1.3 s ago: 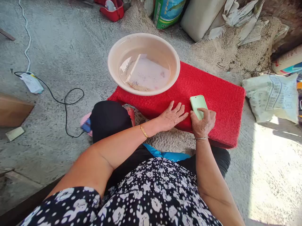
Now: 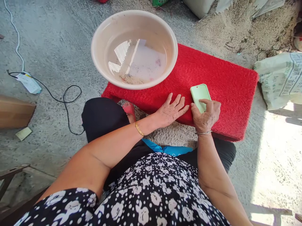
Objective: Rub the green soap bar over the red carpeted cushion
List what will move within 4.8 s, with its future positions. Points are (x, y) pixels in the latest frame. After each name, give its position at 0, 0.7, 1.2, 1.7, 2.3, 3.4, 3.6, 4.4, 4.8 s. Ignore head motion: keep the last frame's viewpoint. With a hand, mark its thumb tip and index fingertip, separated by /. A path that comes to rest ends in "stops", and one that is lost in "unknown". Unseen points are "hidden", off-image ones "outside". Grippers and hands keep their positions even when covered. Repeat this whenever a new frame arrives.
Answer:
light green soap bar: (201, 98) (206, 98) (204, 99) (240, 111) (222, 94) (228, 98) (227, 99) (226, 98) (223, 97)
left hand: (174, 114)/(187, 106) (173, 112)/(186, 107) (166, 110)/(177, 103) (169, 113)/(177, 101) (169, 116)/(175, 95) (172, 118)/(174, 96) stops
right hand: (192, 104)/(200, 101) (198, 103)/(205, 101) (196, 104)/(203, 102) (227, 112)/(234, 112) (211, 97)/(217, 96) (220, 101)/(224, 100) (221, 100)/(224, 100) (219, 101)/(221, 99) (218, 100)/(218, 99)

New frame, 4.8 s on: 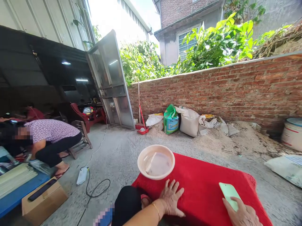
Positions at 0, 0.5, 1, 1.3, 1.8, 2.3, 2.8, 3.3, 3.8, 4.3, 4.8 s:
light green soap bar: (231, 196) (230, 196) (201, 189) (229, 195) (192, 179) (229, 189) (222, 191) (196, 193) (221, 191) (241, 195) (202, 190)
left hand: (187, 218)/(184, 189) (186, 218)/(184, 190) (187, 219)/(184, 189) (184, 198)/(182, 186) (184, 190)/(183, 181) (182, 189)/(182, 181) (180, 187)/(181, 180) stops
right hand: (225, 198)/(231, 199) (226, 200)/(231, 197) (203, 196)/(203, 191) (225, 198)/(228, 195) (191, 184)/(193, 180) (222, 193)/(221, 189) (221, 199)/(222, 195) (198, 201)/(198, 197) (219, 197)/(222, 195) (234, 199)/(239, 197) (204, 201)/(205, 195)

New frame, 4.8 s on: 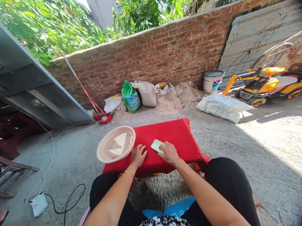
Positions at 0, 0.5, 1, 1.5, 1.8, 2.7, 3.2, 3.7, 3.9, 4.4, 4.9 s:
light green soap bar: (159, 146) (172, 139) (194, 136) (156, 150) (195, 138) (194, 140) (175, 148) (165, 153) (167, 153) (173, 150) (191, 149)
right hand: (160, 152)/(161, 148) (171, 146)/(173, 143) (189, 139)/(192, 138) (157, 156)/(159, 151) (190, 140)/(194, 139) (190, 144)/(194, 143) (175, 155)/(177, 151) (166, 159)/(167, 155) (171, 160)/(172, 156) (173, 158)/(175, 155) (189, 156)/(192, 152)

